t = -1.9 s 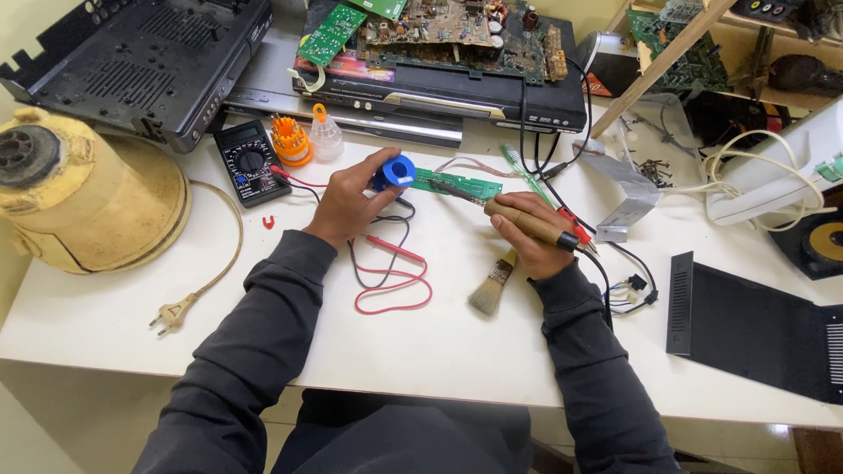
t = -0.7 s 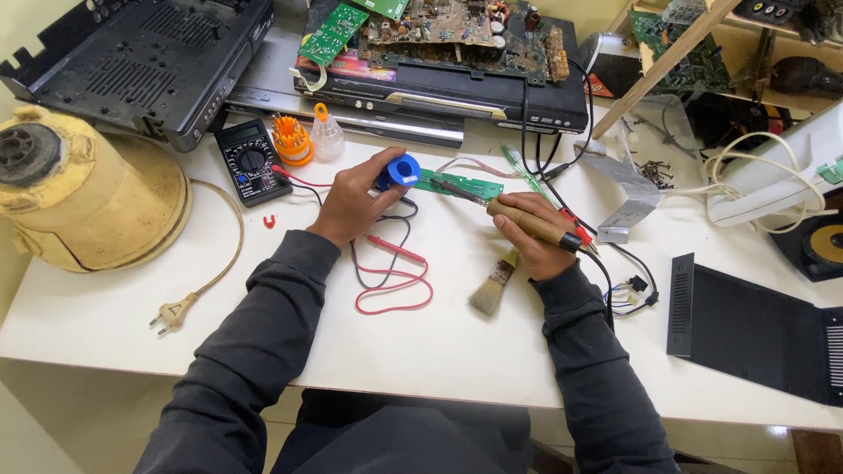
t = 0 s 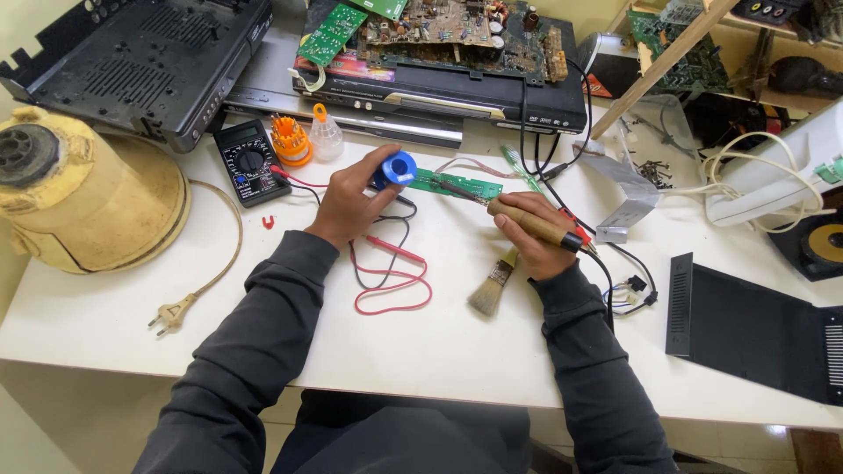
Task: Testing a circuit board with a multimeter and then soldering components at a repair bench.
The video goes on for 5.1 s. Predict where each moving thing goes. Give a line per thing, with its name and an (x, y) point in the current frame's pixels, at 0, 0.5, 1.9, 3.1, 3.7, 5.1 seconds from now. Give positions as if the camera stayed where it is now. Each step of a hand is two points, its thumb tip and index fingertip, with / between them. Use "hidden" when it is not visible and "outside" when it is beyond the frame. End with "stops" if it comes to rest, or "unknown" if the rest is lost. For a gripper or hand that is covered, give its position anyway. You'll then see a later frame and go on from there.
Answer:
blue solder wire spool: (398, 169) (380, 152) (402, 158) (395, 158) (400, 161) (405, 164)
wooden-handled soldering iron: (512, 215) (550, 199) (552, 197) (526, 215) stops
left hand: (400, 185)/(397, 144) (380, 152)/(380, 125) (406, 156)/(413, 135) (402, 168)/(394, 132) (405, 172)/(400, 137) (408, 177)/(406, 142)
right hand: (496, 215)/(503, 198) (547, 196)/(545, 177) (552, 193)/(549, 174) (513, 208)/(517, 195) stops

